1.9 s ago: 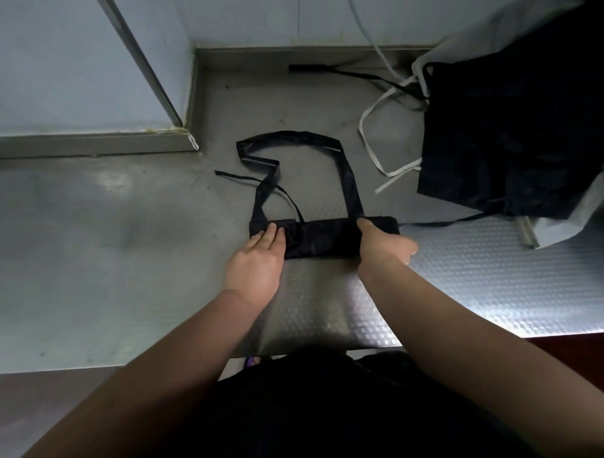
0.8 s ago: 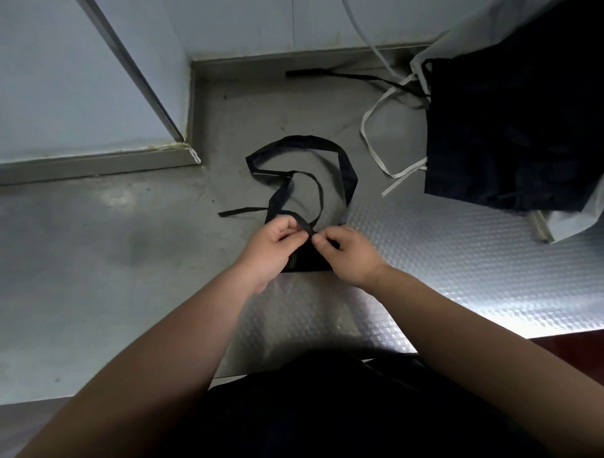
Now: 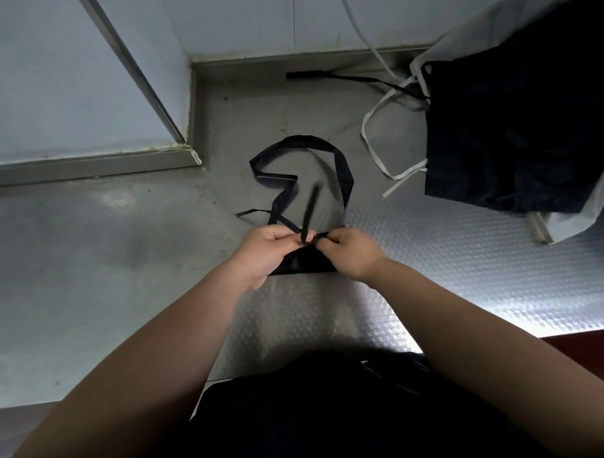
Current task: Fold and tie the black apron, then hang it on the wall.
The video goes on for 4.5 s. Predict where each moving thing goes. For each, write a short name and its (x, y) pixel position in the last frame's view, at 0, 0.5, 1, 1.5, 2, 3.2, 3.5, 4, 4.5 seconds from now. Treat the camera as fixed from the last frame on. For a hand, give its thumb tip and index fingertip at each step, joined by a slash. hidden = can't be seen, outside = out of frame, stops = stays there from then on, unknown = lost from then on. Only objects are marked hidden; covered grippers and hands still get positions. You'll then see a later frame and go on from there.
black apron: (306, 258) (313, 253) (315, 259) (307, 263) (302, 244) (311, 164) (337, 141) (382, 143) (408, 166)
left hand: (311, 235)/(315, 237) (295, 232)/(299, 231) (271, 246)/(269, 265) (274, 267)/(279, 258) (270, 234)/(269, 247) (303, 165)/(270, 155) (324, 134)/(301, 131) (373, 139)/(349, 151) (380, 153)/(392, 158)
right hand: (311, 239)/(325, 258) (338, 219)/(343, 229) (362, 235)/(377, 231) (337, 271)/(332, 260) (328, 231)/(331, 250) (315, 169)/(315, 167) (341, 134)/(358, 155) (387, 114)/(393, 128) (426, 132)/(420, 133)

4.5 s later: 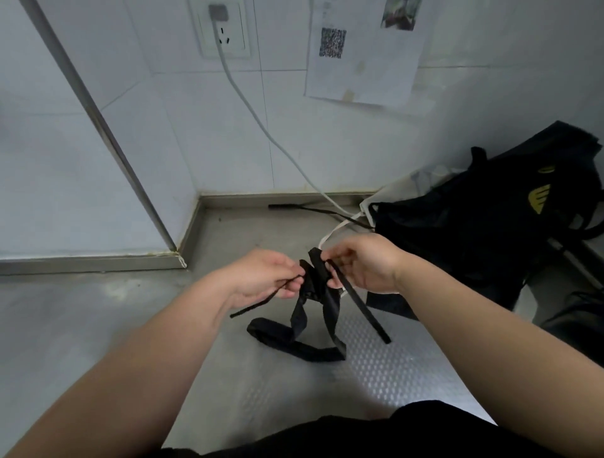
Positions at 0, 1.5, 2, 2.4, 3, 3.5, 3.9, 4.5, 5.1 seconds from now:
black apron: (316, 283) (297, 278) (295, 278) (291, 277) (290, 274) (292, 265) (292, 261) (297, 284) (279, 287)
left hand: (298, 273)/(305, 277) (299, 243)/(301, 238) (299, 245)/(298, 241) (291, 241)/(291, 239) (286, 237)/(290, 236) (276, 243)/(279, 244) (266, 240)/(270, 239) (283, 251)/(293, 253) (281, 247)/(281, 244)
right hand: (328, 261)/(319, 261) (301, 249)/(296, 231) (297, 250)/(293, 226) (294, 242)/(289, 243) (290, 239)/(284, 234) (311, 228)/(306, 240) (310, 217)/(307, 233) (279, 237)/(288, 242) (283, 250)/(289, 258)

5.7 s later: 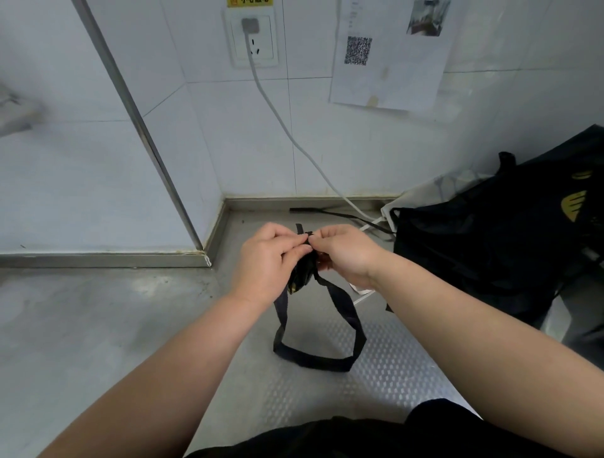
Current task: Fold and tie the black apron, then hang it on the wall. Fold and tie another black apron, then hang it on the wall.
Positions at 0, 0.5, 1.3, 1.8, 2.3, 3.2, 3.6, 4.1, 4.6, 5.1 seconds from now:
black apron: (303, 271) (307, 259) (251, 310) (235, 298) (54, 235) outside outside outside outside outside
left hand: (306, 245)/(304, 234) (290, 246)/(288, 243) (242, 290)/(212, 264) (154, 228)/(162, 225) outside unknown
right hand: (306, 239)/(306, 250) (317, 229)/(316, 240) (271, 258)/(271, 260) (256, 209)/(250, 203) outside unknown

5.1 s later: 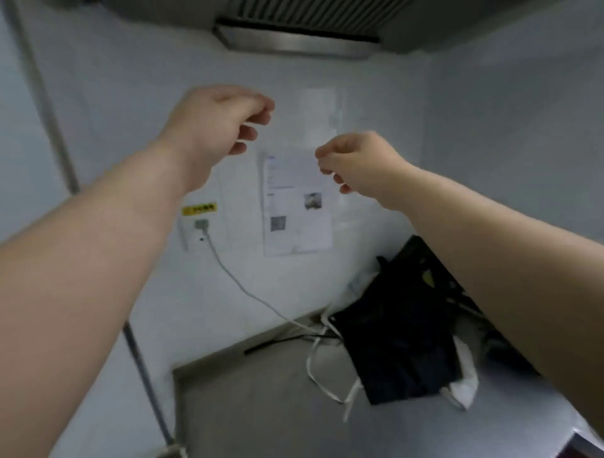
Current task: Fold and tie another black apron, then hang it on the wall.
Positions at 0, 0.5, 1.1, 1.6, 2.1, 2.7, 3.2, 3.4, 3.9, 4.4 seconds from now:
black apron: (401, 330) (401, 330) (422, 346) (416, 330) (413, 363) (408, 446) (365, 455) (336, 440) (398, 445) outside
left hand: (251, 90)/(265, 99) (462, 268)/(476, 267) (442, 270)/(419, 239) (432, 246)/(433, 242) (409, 285)/(413, 281) (409, 380)/(421, 381) (364, 316)/(374, 292) (353, 326)/(362, 298) (336, 448)/(352, 375) outside
right hand: (313, 153)/(302, 150) (521, 276)/(505, 272) (471, 266)/(466, 262) (460, 255)/(458, 263) (494, 278)/(481, 274) (483, 315)/(494, 310) outside/(421, 356) outside/(427, 334) (531, 346)/(552, 375) outside

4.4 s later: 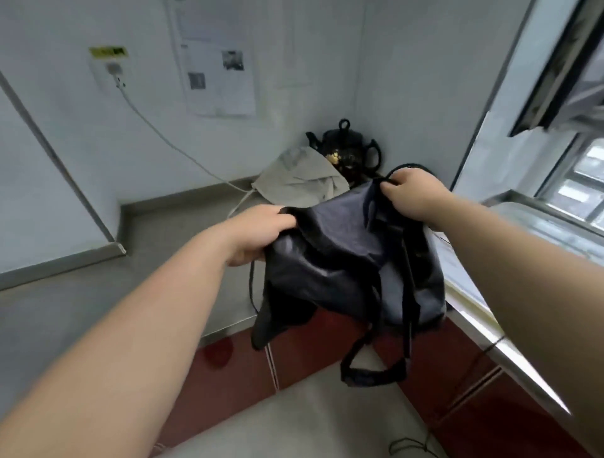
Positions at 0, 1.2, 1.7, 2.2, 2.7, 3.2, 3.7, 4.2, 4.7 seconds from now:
black apron: (349, 264) (320, 387) (282, 350) (239, 278) (213, 235) (234, 277) (234, 275) (222, 280) (218, 271)
left hand: (299, 228)/(314, 230) (259, 378)/(268, 371) (217, 317)/(217, 317) (137, 224)/(147, 212) (133, 164)/(134, 165) (187, 254)/(184, 254) (185, 251)/(185, 255) (150, 266)/(144, 267) (170, 286)/(150, 288)
right hand: (380, 182)/(387, 195) (331, 318)/(337, 318) (324, 273)/(330, 281) (263, 181)/(253, 173) (195, 148)/(212, 138) (206, 253)/(207, 230) (205, 235)/(207, 233) (187, 241)/(200, 238) (179, 274)/(192, 240)

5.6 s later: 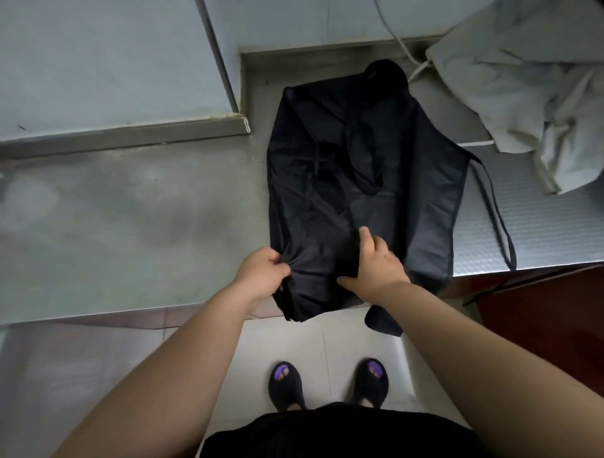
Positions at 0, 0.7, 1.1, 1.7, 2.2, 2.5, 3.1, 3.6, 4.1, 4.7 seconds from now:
black apron: (359, 198) (328, 202) (349, 199) (366, 183) (359, 157) (353, 164) (360, 177) (364, 177) (351, 177) (349, 179)
left hand: (286, 272)/(289, 269) (262, 270)/(270, 249) (311, 224)/(310, 214) (326, 156)/(318, 168) (327, 110)/(327, 115) (286, 88)/(271, 73) (341, 100)/(331, 102) (344, 113)/(340, 106) (319, 140)/(305, 130) (337, 142)/(339, 134)
right hand: (336, 276)/(362, 223) (314, 266)/(327, 237) (364, 213)/(371, 202) (373, 142)/(370, 149) (346, 39)/(347, 32) (361, 67)/(360, 61) (404, 140)/(427, 120) (425, 138)/(457, 129) (374, 98)/(372, 108) (354, 141)/(354, 138)

